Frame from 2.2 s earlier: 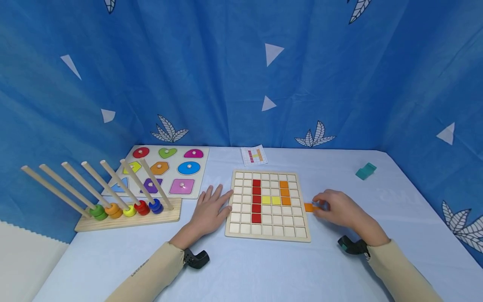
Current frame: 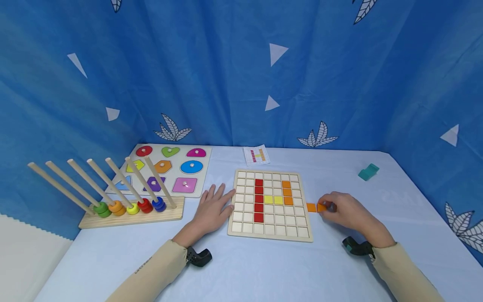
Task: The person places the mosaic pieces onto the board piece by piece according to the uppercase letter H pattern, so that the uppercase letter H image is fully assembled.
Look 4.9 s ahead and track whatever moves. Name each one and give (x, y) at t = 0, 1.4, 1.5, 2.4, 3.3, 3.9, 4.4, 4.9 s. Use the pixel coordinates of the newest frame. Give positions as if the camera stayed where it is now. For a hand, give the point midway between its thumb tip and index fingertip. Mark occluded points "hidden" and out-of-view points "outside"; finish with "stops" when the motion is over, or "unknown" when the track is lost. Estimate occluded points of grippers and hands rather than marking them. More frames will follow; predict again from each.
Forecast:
orange square mosaic tile: (321, 207) (321, 208) (321, 207) (321, 207) (308, 202) (294, 202) (291, 205) (290, 207)
right hand: (321, 212) (320, 212) (320, 212) (321, 211) (307, 207) (292, 208) (289, 210) (289, 212)

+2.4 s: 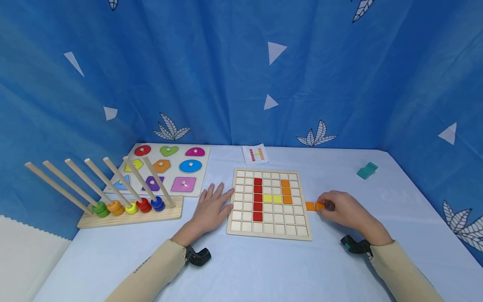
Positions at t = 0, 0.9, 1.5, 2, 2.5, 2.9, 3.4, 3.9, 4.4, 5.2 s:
orange square mosaic tile: (320, 206) (306, 201) (293, 201) (290, 204) (289, 205) stops
right hand: (320, 210) (306, 206) (291, 206) stops

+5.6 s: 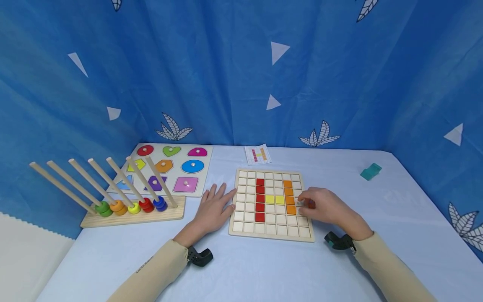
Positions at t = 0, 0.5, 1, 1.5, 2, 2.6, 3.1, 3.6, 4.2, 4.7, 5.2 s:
right hand: (300, 209) (311, 209) (312, 209) (313, 210) (311, 210) (313, 210) (314, 211) (314, 210) (312, 210) (309, 211) (305, 213)

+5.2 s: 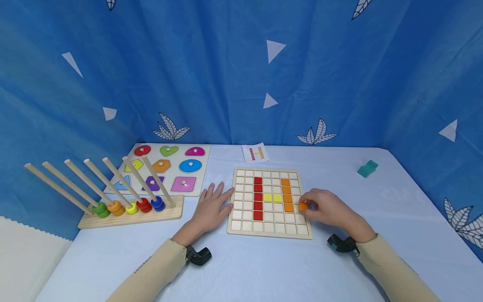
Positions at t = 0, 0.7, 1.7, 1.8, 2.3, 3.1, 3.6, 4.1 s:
orange square mosaic tile: (303, 206) (298, 210) (293, 213) (293, 213) (291, 216) stops
right hand: (303, 210) (297, 214) (292, 217) stops

